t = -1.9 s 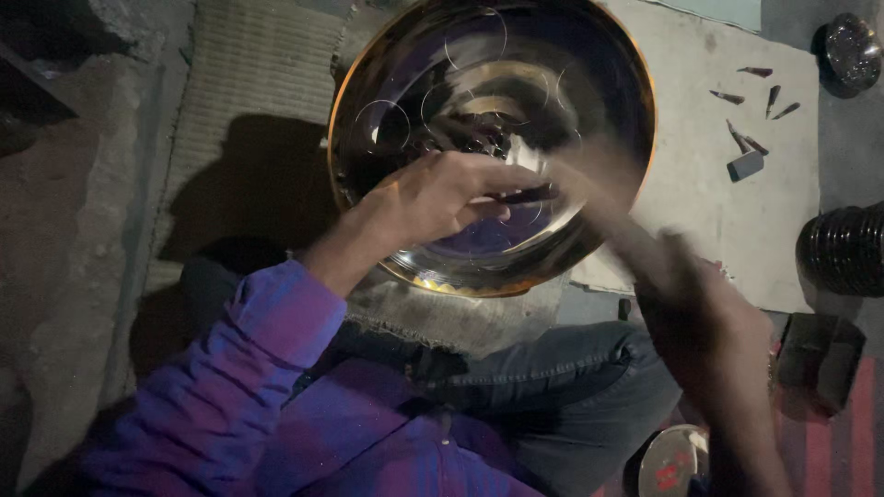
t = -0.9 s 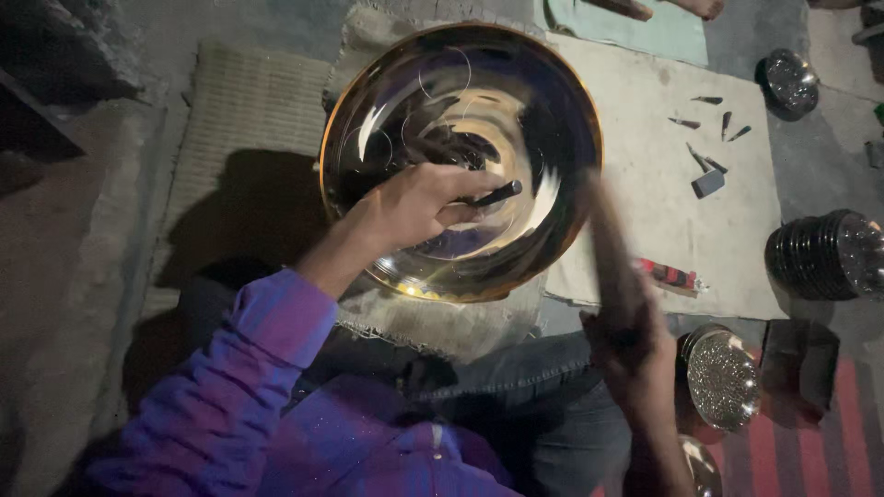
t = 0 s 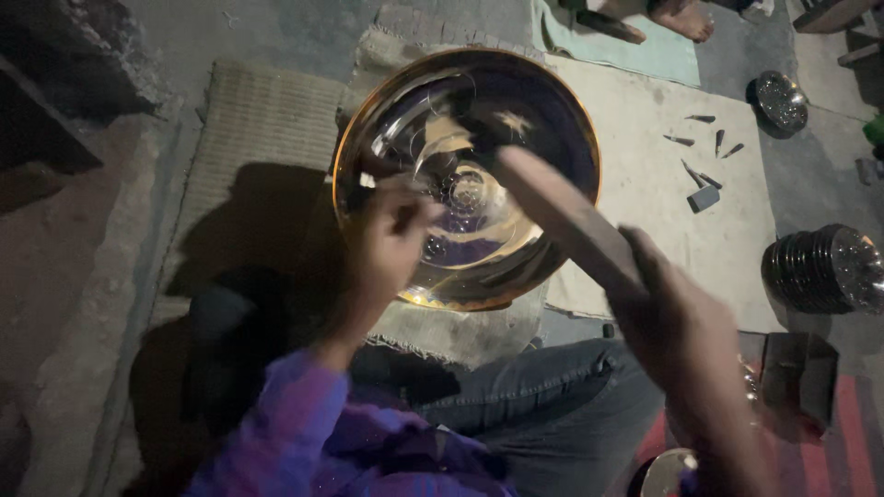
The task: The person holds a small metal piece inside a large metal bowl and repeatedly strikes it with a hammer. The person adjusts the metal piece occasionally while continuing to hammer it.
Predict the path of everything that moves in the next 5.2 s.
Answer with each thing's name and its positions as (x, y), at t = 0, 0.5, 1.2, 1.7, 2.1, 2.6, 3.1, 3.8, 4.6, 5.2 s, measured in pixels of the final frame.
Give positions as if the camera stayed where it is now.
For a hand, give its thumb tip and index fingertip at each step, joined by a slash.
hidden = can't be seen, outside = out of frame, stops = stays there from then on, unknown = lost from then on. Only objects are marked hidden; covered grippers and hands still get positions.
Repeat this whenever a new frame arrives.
wooden hammer stick: (608, 257) (604, 228) (562, 256) (588, 207) (580, 161) (592, 189) (626, 214) (616, 302) (622, 221) (607, 215)
small metal punch: (406, 215) (347, 254) (432, 192) (437, 189) (445, 184) (455, 194) (452, 161) (515, 215) (478, 181) (427, 209)
left hand: (437, 207)/(425, 185) (378, 275)/(361, 250) (463, 211)/(445, 179) (467, 198)/(441, 162) (472, 201)/(454, 162) (477, 207)/(471, 169) (473, 190)/(470, 139) (488, 218)/(527, 204) (479, 198)/(488, 162) (467, 197)/(444, 185)
right hand: (621, 298)/(635, 232) (562, 263)/(618, 220) (544, 313)/(576, 257) (626, 240)/(602, 189) (611, 198)/(601, 118) (633, 222)/(604, 166) (642, 255)/(657, 192) (570, 324)/(629, 286) (628, 258)/(650, 195) (650, 230)/(585, 151)

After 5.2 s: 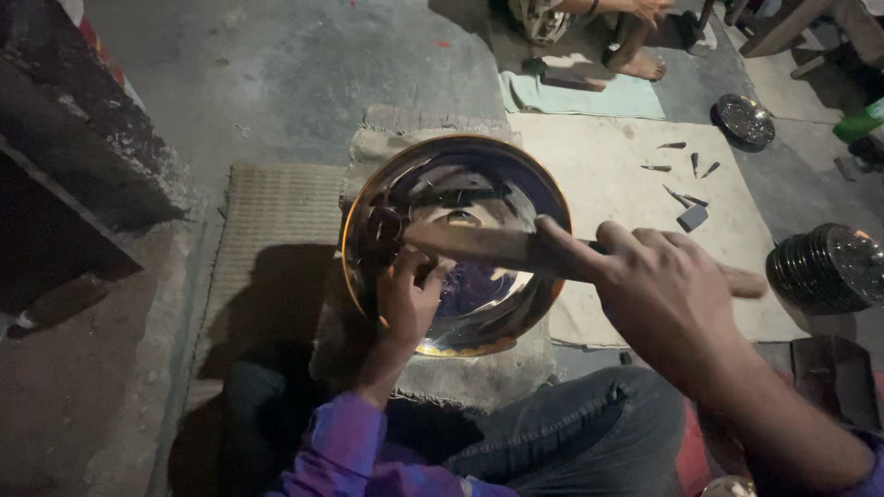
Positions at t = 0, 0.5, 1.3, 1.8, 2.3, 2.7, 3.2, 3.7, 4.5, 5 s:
wooden hammer stick: (566, 257) (526, 235) (569, 275) (607, 206) (602, 365) (594, 335) (581, 261) (569, 265) (587, 283) (636, 380)
small metal punch: (423, 271) (415, 267) (350, 270) (396, 270) (475, 228) (473, 244) (473, 246) (441, 257) (455, 253) (354, 335)
left hand: (455, 255)/(435, 249) (446, 253)/(424, 246) (384, 275)/(361, 264) (429, 290)/(412, 265) (480, 256)/(475, 207) (473, 264)/(478, 227) (468, 262)/(482, 226) (466, 262)/(454, 234) (468, 260)/(463, 234) (390, 342)/(384, 339)
right hand: (603, 264)/(538, 210) (564, 234)/(513, 202) (561, 318)/(584, 262) (574, 247)/(621, 207) (570, 407)/(590, 379) (594, 389)/(612, 329) (588, 285)/(597, 236) (615, 294)/(591, 242) (625, 314)/(616, 267) (621, 425)/(649, 377)

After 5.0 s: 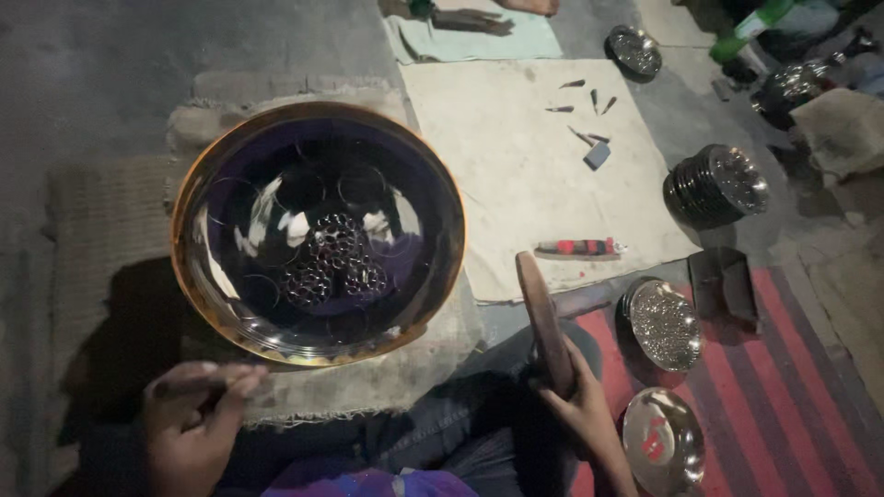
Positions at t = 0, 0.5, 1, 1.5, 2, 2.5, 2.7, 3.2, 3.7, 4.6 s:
large shiny metal bowl: (319, 233) (319, 233) (319, 233) (319, 233) (319, 233) (334, 234) (337, 234) (337, 233) stops
wooden hammer stick: (550, 342) (558, 343) (563, 357) (558, 354) (522, 248) (456, 278) (455, 279) (454, 281) (514, 348) (489, 254)
small metal punch: (200, 385) (202, 458) outside outside (201, 459) (180, 456) (196, 446) (224, 415) (324, 274) (363, 269)
left hand: (254, 380)/(244, 379) (256, 457)/(259, 450) outside outside/(245, 496) (249, 462)/(238, 454) (228, 455)/(203, 436) (239, 450)/(217, 431) (272, 416)/(252, 398) (351, 295)/(335, 252) (369, 288)/(369, 251)
right hand: (540, 390)/(561, 337) (543, 395)/(558, 348) (548, 405)/(562, 359) (546, 400)/(560, 357) (500, 303)/(513, 274) (439, 325)/(454, 291) (443, 331)/(455, 299) (434, 338)/(448, 307) (480, 403)/(492, 373) (494, 279)/(496, 249)

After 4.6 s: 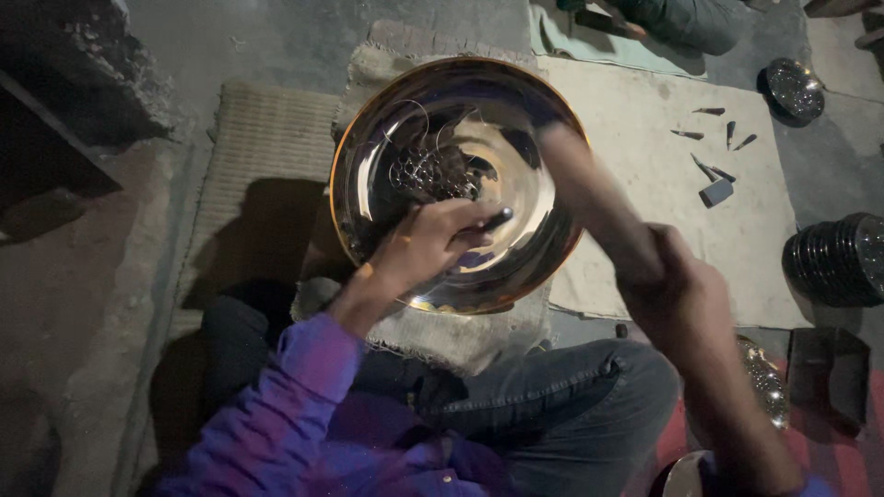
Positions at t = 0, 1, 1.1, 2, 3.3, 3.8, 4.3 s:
wooden hammer stick: (622, 237) (622, 276) (619, 260) (602, 338) (590, 335) (608, 288) (596, 266)
small metal punch: (492, 221) (496, 205) (467, 197) (514, 238) (517, 244) (506, 215) (483, 213)
left hand: (491, 240)/(503, 205) (499, 222)/(511, 187) (472, 225)/(476, 182) (492, 252)/(527, 229) (489, 251)/(530, 238) (489, 229)/(514, 200) (480, 235)/(499, 207)
right hand: (620, 263)/(631, 234) (599, 304)/(621, 278) (583, 297)/(607, 277) (557, 376)/(586, 352) (556, 337)/(607, 317) (588, 318)/(614, 276) (604, 284)/(625, 243)

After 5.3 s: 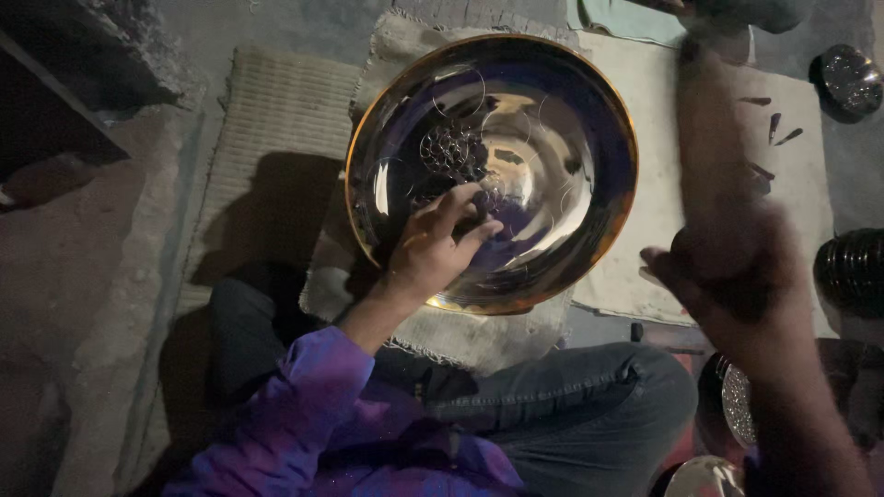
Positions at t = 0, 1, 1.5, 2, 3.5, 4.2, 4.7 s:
wooden hammer stick: (718, 200) (658, 311) (604, 365) (586, 354) (592, 323) (651, 252) (600, 233)
small metal punch: (482, 202) (544, 240) (548, 268) (548, 262) (522, 240) (496, 215) (464, 215)
left hand: (498, 229)/(482, 187) (519, 251)/(563, 229) (511, 264)/(557, 265) (513, 262)/(560, 260) (495, 241)/(539, 229) (486, 237)/(504, 198) (477, 241)/(474, 200)
right hand: (654, 259)/(689, 211) (642, 329)/(676, 298) (558, 379)/(607, 344) (554, 396)/(602, 354) (571, 368)/(623, 320) (621, 296)/(668, 237) (626, 277)/(627, 210)

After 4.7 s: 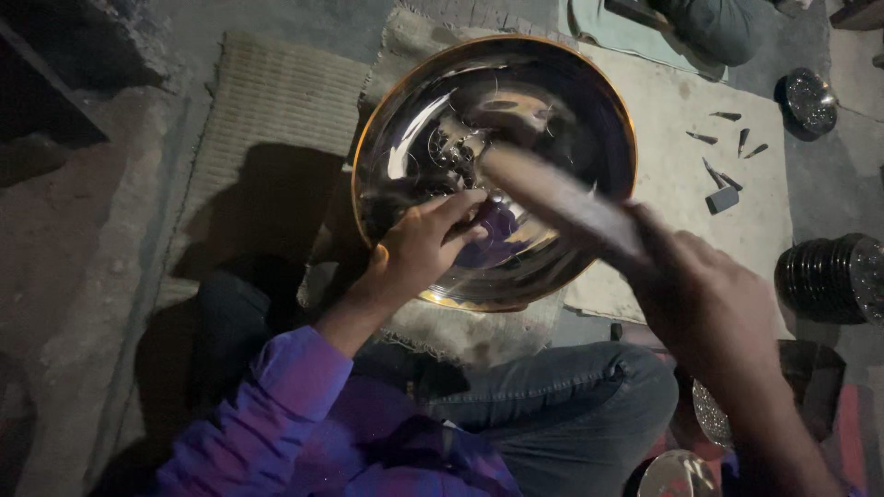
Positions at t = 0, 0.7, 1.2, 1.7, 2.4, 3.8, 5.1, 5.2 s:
wooden hammer stick: (608, 232) (630, 250) (726, 232) (634, 283) (582, 345) (637, 243) (624, 237) (610, 223)
small metal punch: (472, 211) (479, 211) (496, 209) (526, 225) (526, 258) (503, 216) (456, 241) (463, 226)
left hand: (484, 237)/(484, 197) (494, 230)/(487, 189) (500, 233)/(504, 190) (503, 240)/(541, 210) (497, 247)/(547, 253) (509, 234)/(522, 193) (484, 232)/(466, 204) (489, 229)/(474, 209)
right hand: (632, 275)/(636, 210) (656, 291)/(659, 223) (643, 271)/(684, 224) (632, 312)/(662, 260) (567, 373)/(605, 341) (647, 282)/(656, 222) (655, 266)/(634, 191) (658, 258)/(634, 191)

